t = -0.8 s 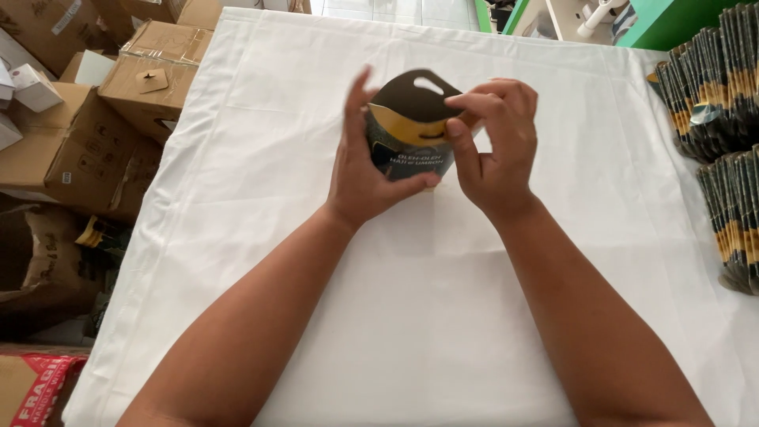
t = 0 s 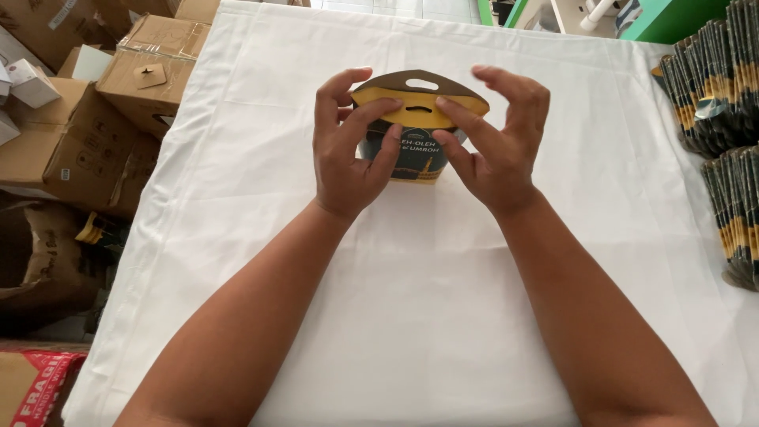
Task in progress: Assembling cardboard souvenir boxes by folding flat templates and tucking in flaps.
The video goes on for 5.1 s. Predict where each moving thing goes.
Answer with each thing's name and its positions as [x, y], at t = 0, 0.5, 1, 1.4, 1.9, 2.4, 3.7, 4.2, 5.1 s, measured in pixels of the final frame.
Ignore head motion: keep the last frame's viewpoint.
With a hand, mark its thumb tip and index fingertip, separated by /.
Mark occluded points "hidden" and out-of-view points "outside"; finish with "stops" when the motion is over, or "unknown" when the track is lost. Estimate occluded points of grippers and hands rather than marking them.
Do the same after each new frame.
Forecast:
left hand: [393, 123]/[397, 104] [385, 115]/[385, 102] [394, 114]/[380, 106] [390, 114]/[380, 99] [425, 173]/[401, 88] [360, 128]/[383, 98] [391, 113]/[388, 111] [398, 114]/[394, 124] [378, 106]/[390, 121]
right hand: [438, 127]/[439, 99] [448, 120]/[456, 88] [446, 116]/[469, 91] [446, 116]/[470, 93] [471, 123]/[458, 67] [446, 109]/[511, 53] [449, 108]/[434, 113] [424, 110]/[441, 123] [419, 121]/[425, 120]

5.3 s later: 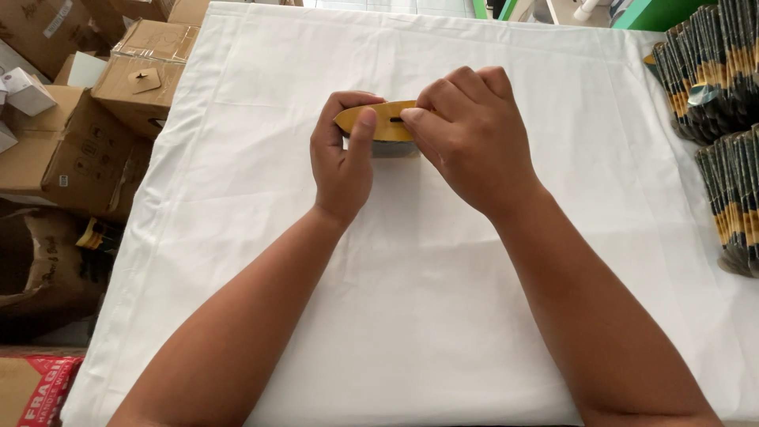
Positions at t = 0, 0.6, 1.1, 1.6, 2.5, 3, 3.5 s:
dark green and yellow souvenir box: [395, 129] [400, 134] [406, 137] [404, 137] [399, 125] [406, 109] [401, 113]
left hand: [365, 111]/[378, 110] [404, 154]/[381, 101] [398, 126]/[368, 79] [389, 111]/[365, 86] [420, 144]/[378, 77] [379, 96]/[393, 110] [364, 103]/[382, 102]
right hand: [414, 100]/[416, 120] [442, 101]/[435, 103] [471, 104]/[454, 115] [484, 84]/[455, 85] [444, 98]/[414, 94] [441, 97]/[433, 94] [437, 107]/[422, 105]

